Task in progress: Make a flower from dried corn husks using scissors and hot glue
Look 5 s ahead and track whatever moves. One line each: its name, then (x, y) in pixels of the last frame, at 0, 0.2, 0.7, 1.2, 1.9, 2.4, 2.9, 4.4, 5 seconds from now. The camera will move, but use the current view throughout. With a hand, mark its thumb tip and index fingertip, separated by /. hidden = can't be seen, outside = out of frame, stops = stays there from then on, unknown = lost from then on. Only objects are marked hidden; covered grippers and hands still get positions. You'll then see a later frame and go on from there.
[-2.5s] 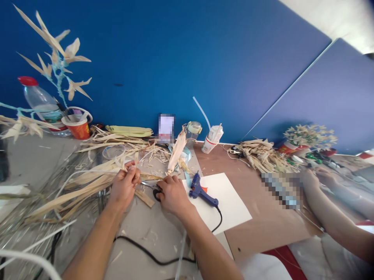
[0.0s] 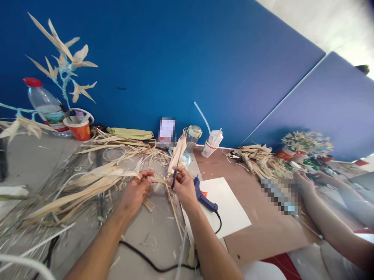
black-handled scissors: (175, 176) (174, 175) (164, 184) (151, 193) (150, 192) (148, 191) (148, 191) (152, 190) (162, 184)
small dried corn husk pieces: (155, 180) (155, 179) (150, 181) (142, 181) (142, 181) (140, 180) (139, 180) (145, 181) (150, 180)
left hand: (155, 179)/(153, 174) (159, 181)/(158, 179) (151, 175)/(148, 175) (141, 171)/(135, 172) (143, 171)/(139, 173) (141, 169)/(137, 174) (142, 169)/(137, 175) (149, 175)/(144, 182) (151, 175)/(148, 178)
right hand: (168, 179)/(173, 169) (167, 177)/(173, 169) (160, 189)/(162, 174) (153, 200)/(150, 190) (153, 200)/(148, 193) (150, 202)/(146, 193) (152, 202)/(147, 193) (151, 197)/(148, 192) (158, 185)/(158, 181)

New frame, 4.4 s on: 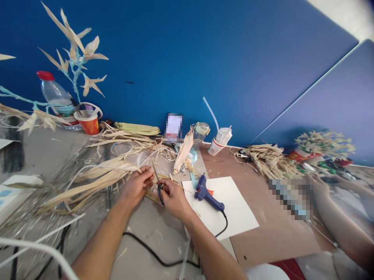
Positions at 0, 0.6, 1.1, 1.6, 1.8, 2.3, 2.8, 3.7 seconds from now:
black-handled scissors: (159, 184) (169, 179) (179, 173) (189, 168) (188, 168) (180, 171) (172, 175) (187, 167)
small dried corn husk pieces: (151, 175) (157, 175) (158, 174) (166, 177) (167, 177) (160, 174) stops
left hand: (156, 170)/(151, 176) (157, 170)/(155, 172) (169, 186)/(166, 185) (162, 175)/(164, 174) (165, 178)/(163, 179) (156, 168)/(155, 173) (164, 173)/(162, 175) unknown
right hand: (157, 191)/(154, 186) (165, 180)/(164, 176) (172, 176)/(177, 166) (182, 170)/(187, 164) (181, 170)/(186, 164) (172, 175)/(178, 168) (165, 178)/(171, 170) (179, 170)/(184, 163)

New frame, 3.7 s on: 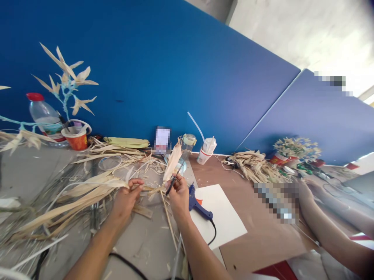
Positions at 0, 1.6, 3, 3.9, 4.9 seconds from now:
black-handled scissors: (174, 178) (174, 181) (158, 191) (155, 196) (155, 196)
small dried corn husk pieces: (149, 188) (153, 190) (145, 185) (142, 189) (141, 189)
right hand: (167, 182)/(172, 175) (166, 184)/(172, 177) (158, 200)/(152, 186) (160, 203)/(151, 195) (155, 205)/(154, 206)

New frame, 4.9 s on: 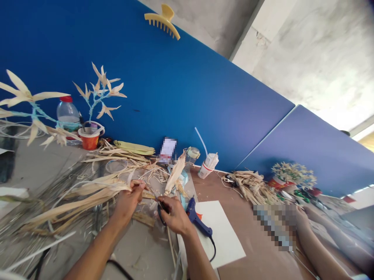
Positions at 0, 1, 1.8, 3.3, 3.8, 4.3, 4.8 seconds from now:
black-handled scissors: (160, 204) (160, 202) (165, 210) (164, 212) (164, 212) (164, 212) (161, 208)
left hand: (146, 182)/(144, 186) (145, 182)/(142, 185) (144, 183)/(141, 189) (146, 186)/(142, 190) (146, 188)/(140, 192) (141, 183)/(136, 187) (143, 183)/(139, 188)
right hand: (159, 212)/(157, 213) (161, 211)/(155, 203) (161, 218)/(159, 214) (159, 220)/(158, 218) (159, 221)/(159, 218) (161, 223)/(159, 218) (156, 214)/(156, 211)

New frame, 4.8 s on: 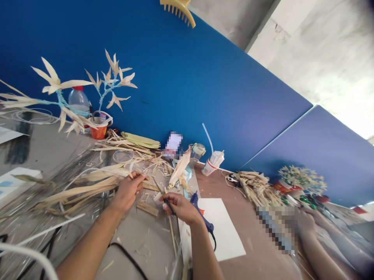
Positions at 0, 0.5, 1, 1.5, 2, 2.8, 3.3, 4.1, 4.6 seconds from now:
small dried corn husk pieces: (148, 185) (148, 185) (148, 185) (148, 186) (151, 187) (153, 182) (155, 183) (161, 178) (160, 177)
left hand: (148, 173)/(144, 179) (150, 174)/(145, 179) (150, 174)/(146, 179) (150, 174)/(145, 179) (150, 175)/(145, 179) (157, 181)/(153, 185) (164, 191)/(158, 192) (160, 184)/(165, 186) (160, 184)/(159, 184)
right hand: (161, 205)/(160, 202) (158, 205)/(158, 203) (158, 205)/(157, 203) (158, 204)/(157, 203) (164, 196)/(161, 194) (166, 201)/(170, 184) (168, 194)/(159, 186) (182, 184)/(182, 187) (179, 186)/(180, 187)

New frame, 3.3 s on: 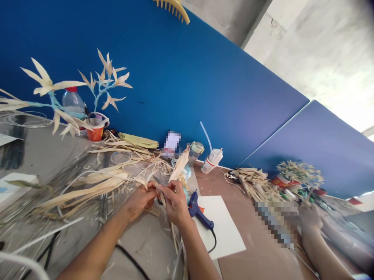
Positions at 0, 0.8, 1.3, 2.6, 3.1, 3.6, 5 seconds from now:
small dried corn husk pieces: (154, 184) (159, 178) (158, 177) (163, 182) (162, 182) (161, 183) (164, 184)
left hand: (163, 191)/(157, 192) (158, 184)/(164, 186) (158, 184)/(158, 184) (165, 189)/(166, 193) (166, 189)/(164, 192) (166, 188)/(160, 194) (165, 190)/(166, 192)
right hand: (167, 194)/(158, 186) (181, 183)/(181, 186) (178, 186)/(179, 186) (170, 189)/(169, 189) (171, 187)/(171, 189) (166, 193)/(166, 188) (169, 188)/(169, 191)

